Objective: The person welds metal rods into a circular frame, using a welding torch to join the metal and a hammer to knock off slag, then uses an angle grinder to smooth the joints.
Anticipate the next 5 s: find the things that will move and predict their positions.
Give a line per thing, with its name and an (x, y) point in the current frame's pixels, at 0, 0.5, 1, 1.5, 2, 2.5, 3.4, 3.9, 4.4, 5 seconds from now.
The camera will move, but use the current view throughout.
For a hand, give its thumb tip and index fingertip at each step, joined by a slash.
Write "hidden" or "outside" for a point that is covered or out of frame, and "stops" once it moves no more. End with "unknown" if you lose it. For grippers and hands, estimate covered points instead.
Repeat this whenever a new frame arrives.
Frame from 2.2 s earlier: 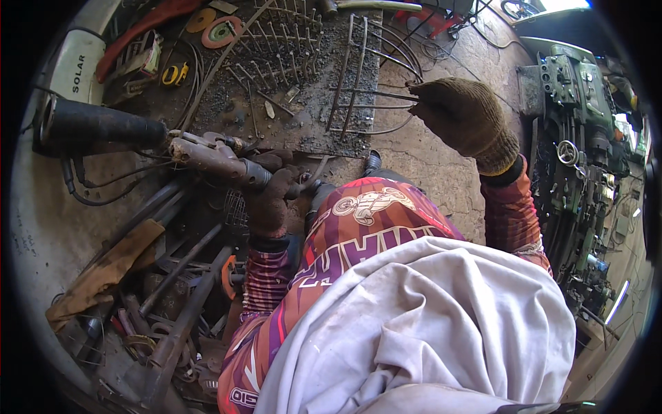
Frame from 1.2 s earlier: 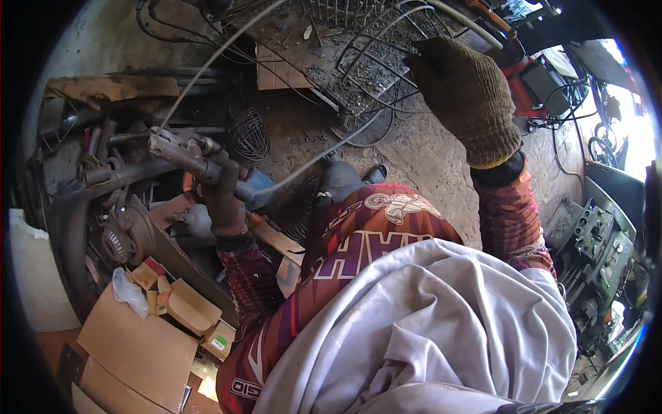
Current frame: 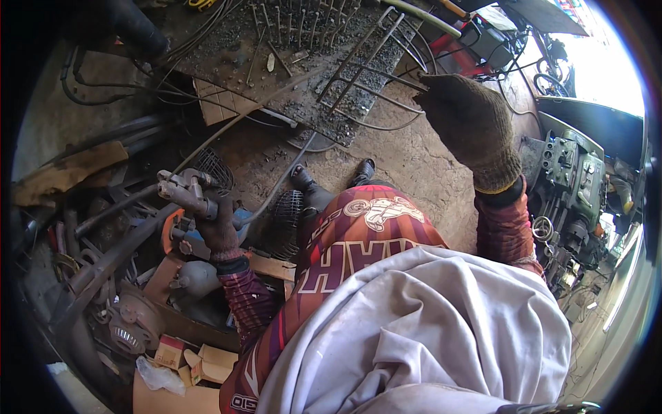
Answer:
welding electrode holder with rod: (192, 199) (195, 198) (201, 195) (201, 195) (200, 191) (203, 190) (201, 190) (202, 187) (201, 185) (200, 191)
circular metal rod frame: (374, 70) (376, 71) (377, 73) (377, 76) (383, 75) (389, 74) (377, 77) hidden hidden (380, 79)
left hand: (224, 196)/(216, 192) (223, 195)/(211, 191) (230, 198)/(217, 193) (229, 197)/(219, 195) (234, 197)/(223, 190) (232, 193)/(224, 189) (230, 193)/(217, 186) (221, 188)/(185, 176) (209, 188)/(201, 173) (220, 185)/(191, 175)
right hand: (426, 100)/(427, 88) (426, 101)/(429, 91) (427, 98)/(429, 86) (429, 100)/(428, 87) (436, 101)/(439, 85) (440, 99)/(441, 81) (424, 95)/(425, 82) (431, 101)/(439, 75) (434, 97)/(439, 71) (426, 98)/(421, 84)

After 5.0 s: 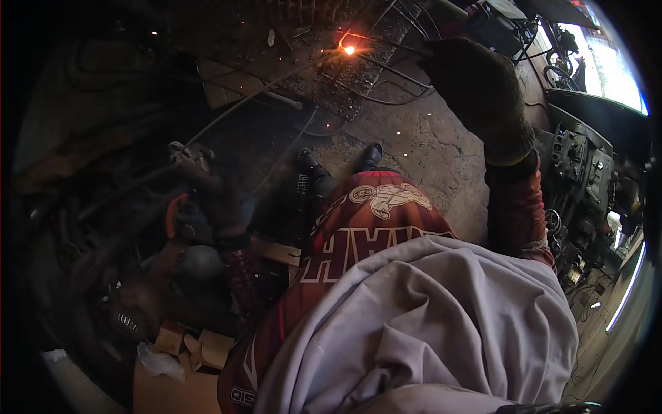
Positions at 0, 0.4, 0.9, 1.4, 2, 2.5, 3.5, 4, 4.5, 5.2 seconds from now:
welding electrode holder with rod: (199, 171) (200, 170) (199, 169) (184, 183) (186, 183) (191, 187) (192, 190) (201, 181) (247, 206) (218, 222)
circular metal rod frame: (383, 49) (385, 49) (385, 51) (385, 52) (383, 51) (378, 51) (380, 54) (397, 46) (382, 50) (382, 50)
metal-handled hammer: (449, 9) (449, 9) (449, 9) (449, 9) (449, 9) (449, 9) (449, 9) (449, 9) outside (495, 35)
short thin spare rod: hidden hidden hidden hidden hidden hidden hidden hidden (318, 166) (271, 190)
left hand: (220, 165)/(190, 154) (231, 174)/(207, 162) (216, 167)/(199, 153) (215, 174)/(181, 167) (220, 178)/(206, 173) (225, 182)/(209, 178) (230, 180)/(212, 172) (247, 169)/(239, 145) (288, 188)/(271, 170) (243, 203)/(242, 185)
right hand: (431, 68)/(425, 53) (434, 68)/(434, 52) (442, 83)/(444, 51) (435, 68)/(431, 55) (428, 67)/(433, 52) (407, 105)/(406, 86) (395, 104)/(389, 87) (367, 142)/(361, 121) (433, 14)/outside (467, 60)/(472, 43)

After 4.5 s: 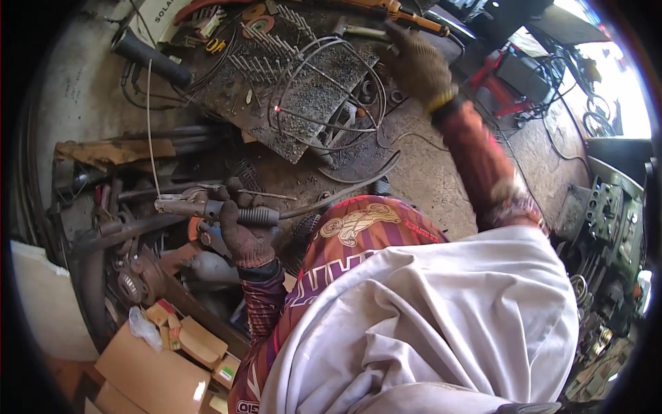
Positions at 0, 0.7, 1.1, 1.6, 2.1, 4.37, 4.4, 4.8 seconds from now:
metal-handled hammer: (367, 32) (421, 57) (301, 165) (299, 152) (302, 171) (286, 172) stops
short thin spare rod: (259, 194) (242, 209) (245, 195) (240, 200) (237, 194) (231, 204) stops
left hand: (230, 205)/(225, 191) (220, 213)/(224, 201) (223, 198)/(222, 187) (218, 203)/(216, 193) (215, 194)/(217, 185) (209, 206)/(208, 194) stops
right hand: (379, 54)/(385, 33) (411, 95)/(423, 76) (332, 180)/(329, 150) (325, 172)/(326, 142) (315, 177)/(309, 181) (292, 164)/(286, 171) (294, 164)/(287, 171) (293, 162)/(283, 167)

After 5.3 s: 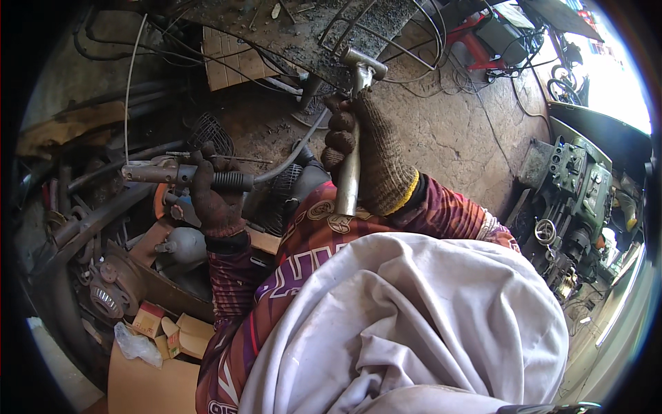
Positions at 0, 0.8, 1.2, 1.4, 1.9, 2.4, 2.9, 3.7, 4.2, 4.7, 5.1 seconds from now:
welding electrode holder with rod: (178, 174) (187, 187) (262, 215) (344, 204) (500, 48) (499, 27) (520, 53) outside outside outside outside
metal-handled hammer: (358, 101) (491, 21) outside outside outside stops
short thin spare rod: (234, 158) (244, 158) (306, 169) (361, 160) (471, 41) outside hidden hidden hidden hidden hidden
left hand: (205, 164)/(199, 149) (225, 172)/(209, 156) (290, 199)/(265, 176) (358, 192)/(330, 170) (494, 78)/(477, 47) (495, 43)/(477, 16) (503, 51)/(488, 36) (556, 35)/(542, 15) (508, 36)/(496, 25) (526, 33)/(516, 19) (491, 37)/(477, 25)
right hand: (359, 93)/(335, 101) (489, 42)/(483, 37) outside outside (501, 88)/(460, 62) (497, 1)/outside outside outside outside outside outside

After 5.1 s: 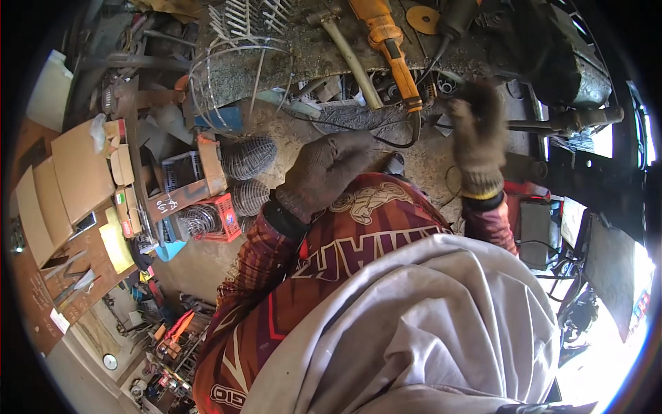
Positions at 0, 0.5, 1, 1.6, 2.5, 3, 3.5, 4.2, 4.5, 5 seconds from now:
large orange angle grinder with red disc: (381, 26) (360, 9) (388, 5) (367, 59) (353, 89) (361, 86) (357, 84) (349, 88) (360, 87) (350, 86)
left hand: (362, 157)/(364, 135) (396, 101)/(401, 93) (413, 83)/(411, 74) (431, 96)/(424, 80) (399, 109)/(395, 91) (401, 109)/(394, 87) (396, 108)/(390, 83) (386, 107)/(385, 87) (398, 112)/(395, 88) (392, 109)/(389, 87)
right hand: (468, 101)/(475, 88) (405, 72)/(400, 82) (429, 95)/(428, 89) (462, 148)/(467, 113) (419, 174)/(433, 130) (430, 178)/(444, 132) (426, 176)/(440, 126) (422, 172)/(434, 130) (433, 180)/(445, 132) (424, 173)/(435, 131)

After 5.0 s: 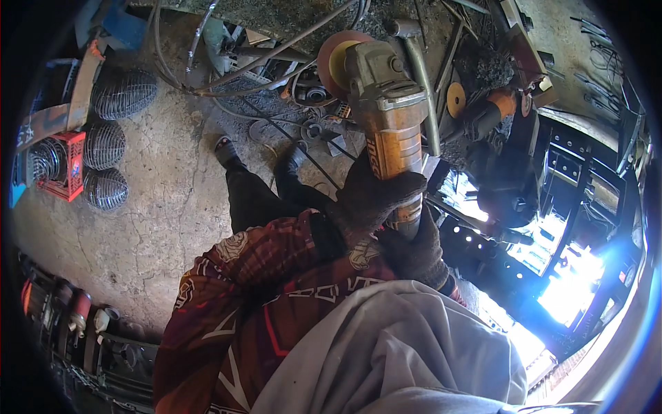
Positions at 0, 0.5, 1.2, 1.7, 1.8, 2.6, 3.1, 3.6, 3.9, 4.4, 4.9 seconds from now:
large orange angle grinder with red disc: (389, 124) (385, 122) (382, 120) (379, 117) (383, 117) (384, 126) (381, 120) (379, 121) (383, 121) (397, 139) (341, 204)
left hand: (420, 183)/(409, 146) (418, 182)/(408, 144) (417, 177)/(411, 153) (412, 176)/(403, 150) (414, 176)/(406, 148) (418, 181)/(413, 160) (411, 171)/(406, 151) (410, 174)/(404, 151) (410, 172)/(408, 152) (417, 205)/(412, 182) (336, 296)/(345, 265)
right hand: (381, 232)/(403, 196) (377, 231)/(403, 194) (378, 227)/(403, 196) (372, 225)/(401, 193) (373, 225)/(399, 193) (382, 227)/(401, 191) (379, 221)/(397, 186) (375, 222)/(395, 186) (375, 222)/(395, 186) (366, 244)/(386, 210) (275, 296)/(310, 271)

